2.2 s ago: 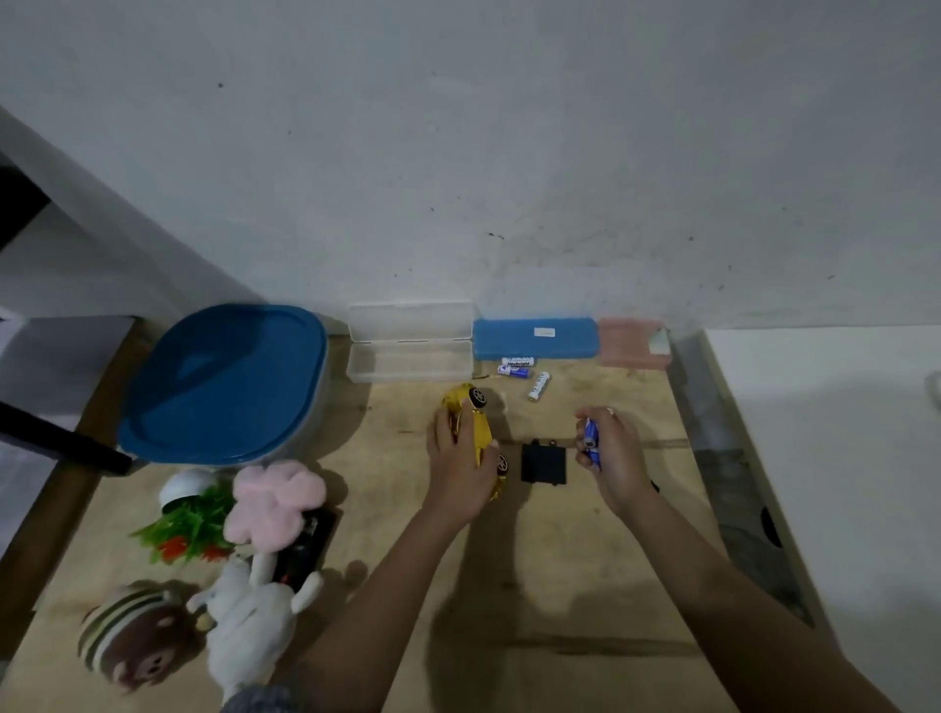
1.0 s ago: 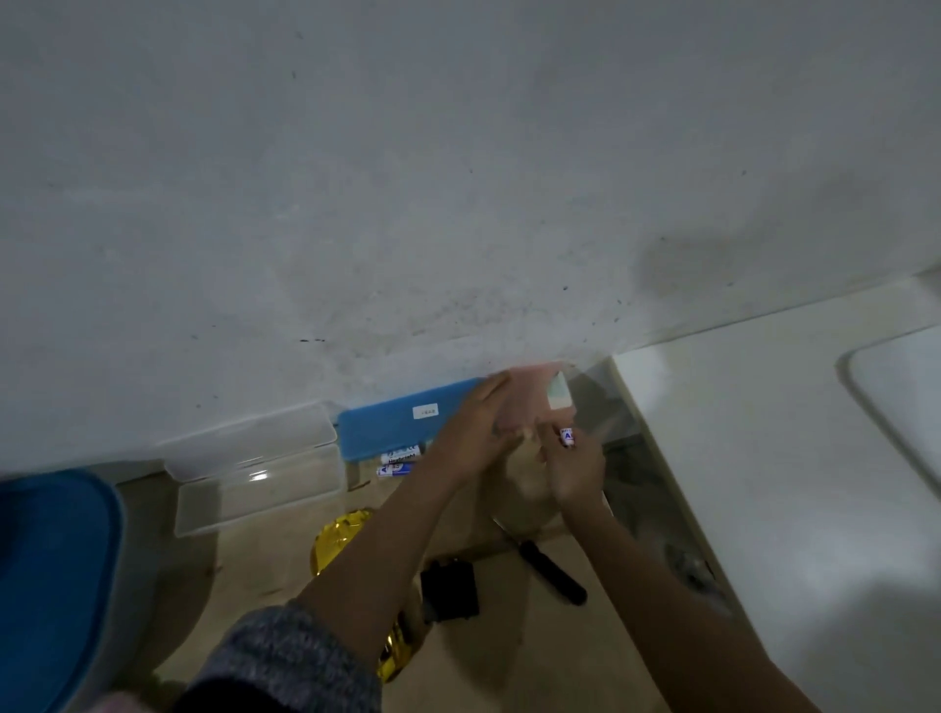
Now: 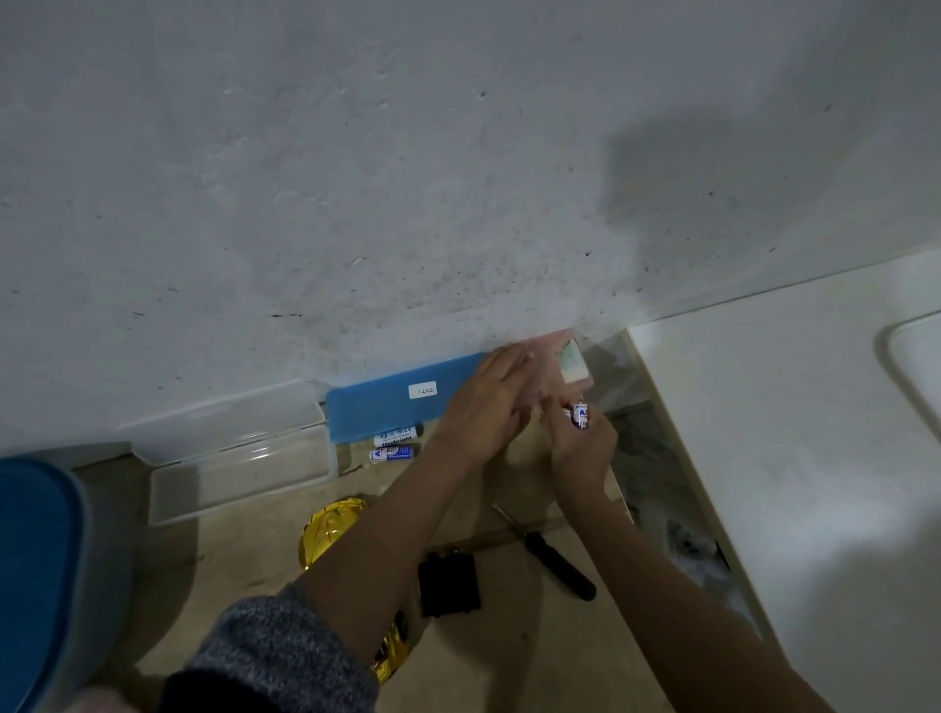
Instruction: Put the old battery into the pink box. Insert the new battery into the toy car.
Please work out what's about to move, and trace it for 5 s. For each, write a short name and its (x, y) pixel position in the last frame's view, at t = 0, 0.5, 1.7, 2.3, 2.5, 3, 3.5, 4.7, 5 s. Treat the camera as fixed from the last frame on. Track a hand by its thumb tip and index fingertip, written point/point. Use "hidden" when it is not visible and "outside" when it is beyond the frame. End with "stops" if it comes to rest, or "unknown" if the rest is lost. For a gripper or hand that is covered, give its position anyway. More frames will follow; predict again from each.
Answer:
gold toy car: (350, 584) (350, 584) (350, 584) (350, 584) (350, 584) (339, 564) (296, 576) (122, 652) (53, 644)
bunch of old blue batteries: (578, 416) (582, 391) (530, 370) stops
blue and white AA battery: (391, 454) (391, 454) (391, 454) (391, 454) (391, 454) (392, 449) (333, 468) (173, 551) (128, 535)
left hand: (530, 399)/(531, 342) (534, 386)/(539, 342) (531, 401)/(538, 351) (445, 447)/(417, 399) (421, 595)/(359, 539) (364, 587)/(311, 505) (274, 554)/(212, 468) (259, 708)/outside outside
right hand: (548, 398)/(547, 410) (553, 375)/(552, 388) (577, 392)/(578, 376) (500, 409)/(495, 398) (413, 450)/(401, 442) (405, 458)/(383, 428) (312, 478)/(336, 444) (215, 546)/(212, 527) (194, 545)/(139, 500)

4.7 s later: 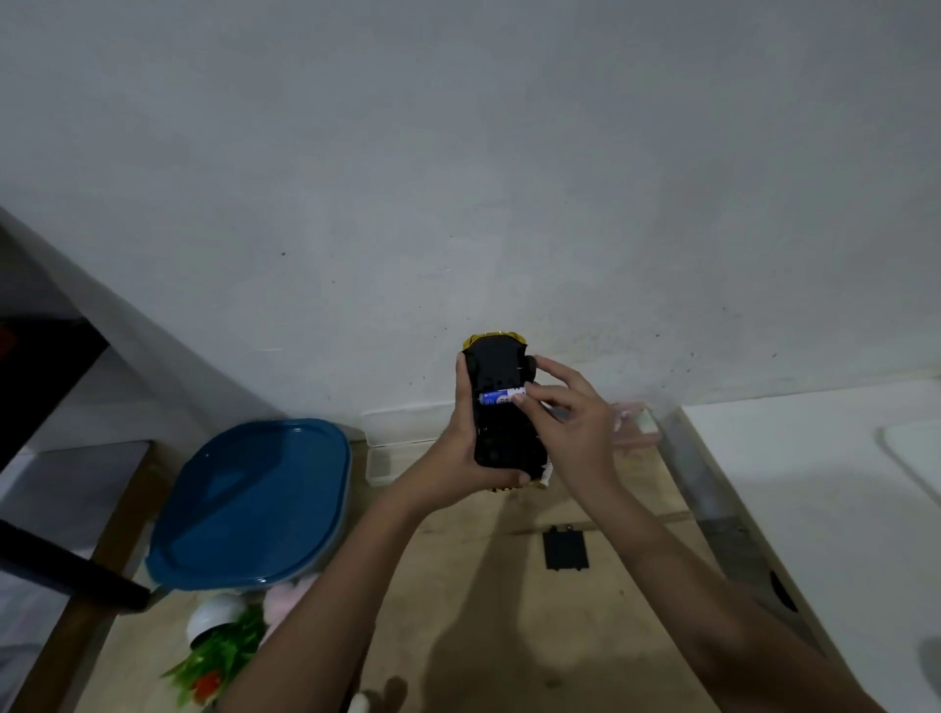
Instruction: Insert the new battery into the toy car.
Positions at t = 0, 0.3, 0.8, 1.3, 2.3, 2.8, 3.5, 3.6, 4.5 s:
gold toy car: (503, 409) (480, 399) (458, 395) (456, 401) (471, 394) (461, 406) (434, 417) (438, 418) (440, 400)
blue and white AA battery: (501, 395) (484, 387) (460, 392) (457, 401) (466, 391) (459, 402) (435, 418) (440, 419) (443, 393)
white AA battery: hidden (536, 476) (544, 471) (549, 468) (465, 402) (459, 415) (438, 430) (442, 430) (446, 405)
white AA battery: (522, 450) (522, 450) (522, 450) (522, 450) hidden hidden (519, 452) (521, 463) (462, 417)
left hand: (526, 473)/(459, 351) (507, 469)/(445, 348) (481, 454)/(430, 356) (475, 459)/(429, 372) (488, 456)/(447, 356) (475, 467)/(441, 370) (451, 472)/(410, 389) (456, 473)/(413, 391) (465, 461)/(412, 367)
right hand: (520, 394)/(520, 386) (509, 395)/(497, 370) (486, 404)/(475, 375) (536, 471)/(556, 462) (470, 404)/(463, 402) (474, 426)/(457, 410) (530, 460)/(517, 442) (526, 471)/(518, 448) (468, 418)/(476, 413)

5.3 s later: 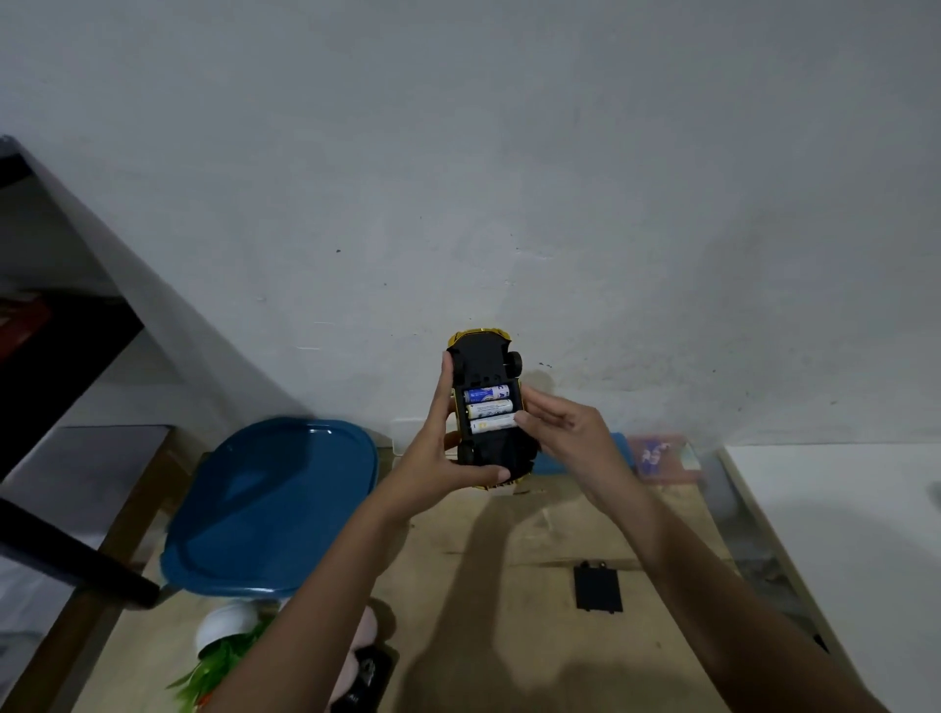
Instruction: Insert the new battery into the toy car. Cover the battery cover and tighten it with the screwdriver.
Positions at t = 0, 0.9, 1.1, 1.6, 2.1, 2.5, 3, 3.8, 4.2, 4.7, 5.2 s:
gold toy car: (488, 407) (547, 471) (532, 499) (497, 534) (479, 492) (511, 467) (525, 455) (529, 439) (531, 445) (524, 444) (521, 441)
blue and white AA battery: (487, 393) (547, 456) (532, 485) (495, 521) (476, 479) (489, 461) (506, 438) (507, 424) hidden hidden hidden
white AA battery: (490, 407) (548, 473) (534, 501) (499, 535) (479, 493) (491, 476) (507, 453) hidden hidden hidden hidden
white AA battery: (493, 423) (549, 488) (533, 516) (500, 550) (483, 506) (501, 489) (524, 467) (530, 456) (531, 463) hidden hidden
black battery cover: (597, 588) (597, 588) (597, 588) (600, 586) (584, 472) (516, 459) (539, 436) (541, 426) (535, 434) (522, 442) (518, 439)
left hand: (508, 470)/(448, 352) (559, 542)/(513, 411) (547, 565)/(498, 441) (516, 603)/(464, 482) (498, 562)/(438, 442) (527, 536)/(468, 401) (539, 521)/(484, 390) (508, 433)/(496, 374) (542, 486)/(490, 376) (528, 486)/(484, 379) (527, 475)/(482, 371)
right hand: (518, 418)/(518, 380) (591, 479)/(585, 452) (620, 571)/(621, 549) (602, 603)/(612, 577) (607, 478)/(610, 466) (536, 452)/(541, 441) (562, 425)/(568, 419) (561, 414)/(565, 407) (554, 417)/(557, 409) (548, 426)/(545, 418) (539, 426)/(540, 412)

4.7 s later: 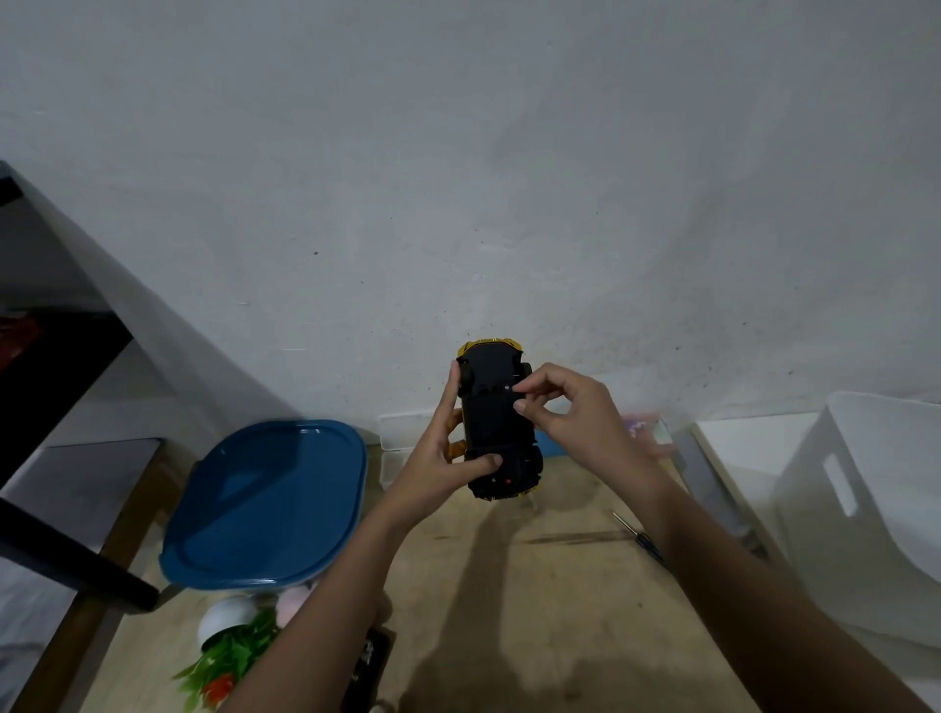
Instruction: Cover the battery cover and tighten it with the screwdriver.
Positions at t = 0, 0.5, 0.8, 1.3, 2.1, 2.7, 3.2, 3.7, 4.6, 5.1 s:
gold toy car: (497, 419) (493, 415) (492, 416) (491, 414) (490, 413) (488, 421) (481, 412) (474, 414) (471, 412) (482, 412)
black battery cover: (496, 418) (491, 415) (490, 413) (489, 412) (487, 409) (486, 415) (481, 407) (499, 389) (515, 380) (485, 401)
left hand: (503, 457)/(457, 363) (500, 445)/(455, 355) (481, 411)/(449, 352) (478, 407)/(449, 350) (486, 408)/(437, 350) (486, 415)/(437, 358) (477, 407)/(431, 350) (482, 425)/(424, 356) (481, 421)/(425, 357) (497, 443)/(437, 349)
right hand: (518, 401)/(514, 394) (510, 402)/(510, 389) (504, 391)/(509, 384) (504, 389)/(511, 384) (503, 413)/(510, 386) (500, 420)/(508, 395) (496, 403)/(496, 371) (520, 370)/(520, 374) (539, 365)/(539, 368) (507, 377)/(512, 378)

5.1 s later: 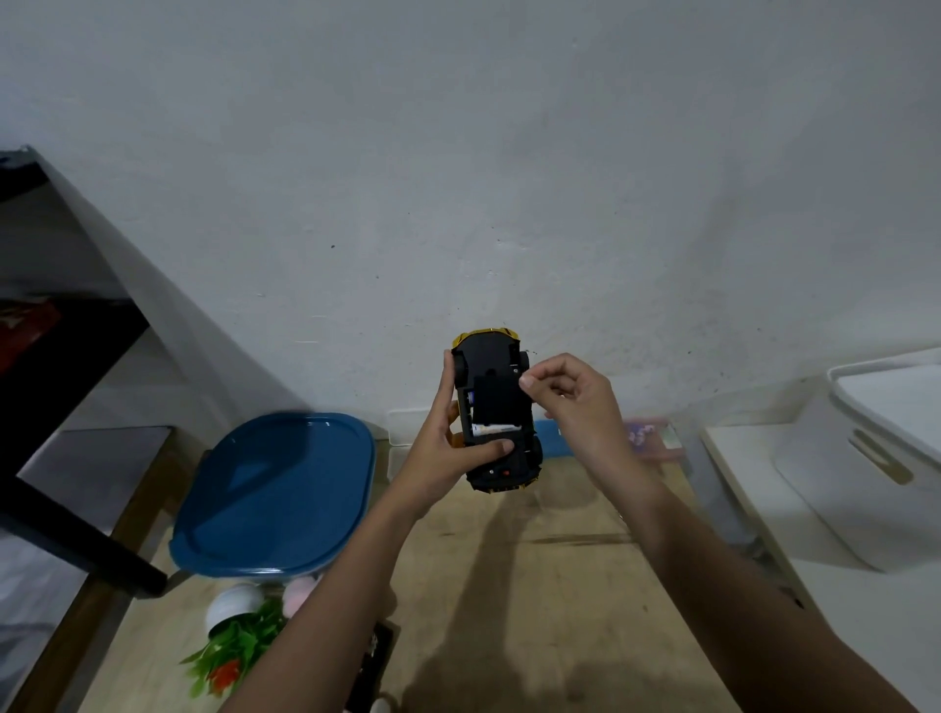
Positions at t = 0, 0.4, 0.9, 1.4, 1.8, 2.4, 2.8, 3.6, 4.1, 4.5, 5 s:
gold toy car: (494, 410) (496, 408) (498, 405) (501, 413) (509, 438) (519, 440) (495, 413) (484, 413) (479, 410) (474, 413) (465, 404)
black battery cover: (500, 398) (494, 407) (498, 403) (501, 411) (509, 437) (520, 438) (497, 411) (485, 412) (480, 409) (474, 412) (466, 403)
black-handled screwdriver: hidden hidden hidden hidden hidden (657, 524) (581, 372) (546, 381) (535, 381) (528, 384) (524, 379)
left hand: (508, 441)/(450, 346) (508, 442)/(450, 346) (492, 399)/(453, 339) (491, 402)/(457, 345) (502, 426)/(468, 374) (510, 429)/(481, 383) (488, 403)/(452, 360) (479, 401)/(441, 357) (480, 398)/(446, 347) (470, 399)/(447, 344) (462, 388)/(434, 332)
right hand: (520, 375)/(525, 377) (511, 383)/(517, 383) (517, 385)/(522, 366) (521, 396)/(522, 389) (601, 444)/(597, 429) (655, 528)/(644, 509) (584, 370)/(591, 363) (542, 373)/(544, 370) (520, 383)/(525, 377) (531, 387)/(520, 382) (534, 387)/(521, 383)

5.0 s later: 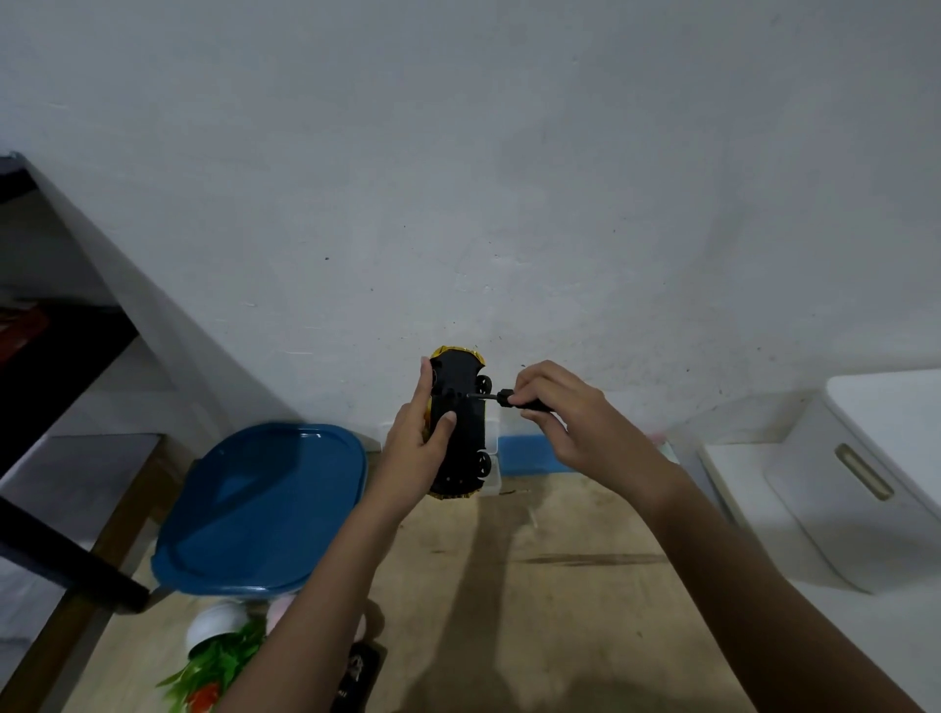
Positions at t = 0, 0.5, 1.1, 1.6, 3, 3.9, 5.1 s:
gold toy car: (457, 422) (458, 420) (456, 409) (461, 403) (454, 392) (453, 398) (460, 451)
black battery cover: (459, 420) (458, 418) (456, 408) (461, 402) (456, 391) (455, 395) (460, 451)
black-handled screwdriver: (518, 398) (517, 396) (515, 381) (523, 375) (520, 367) (517, 370) (527, 435)
left hand: (455, 405)/(428, 347) (454, 405)/(428, 346) (454, 397)/(424, 338) (459, 391)/(427, 330) (450, 382)/(413, 323) (447, 386)/(411, 329) (459, 446)/(427, 387)
right hand: (527, 406)/(514, 402) (522, 402)/(512, 393) (511, 378)/(518, 365) (521, 352)/(540, 355) (523, 349)/(540, 354) (513, 370)/(527, 350) (526, 419)/(538, 429)

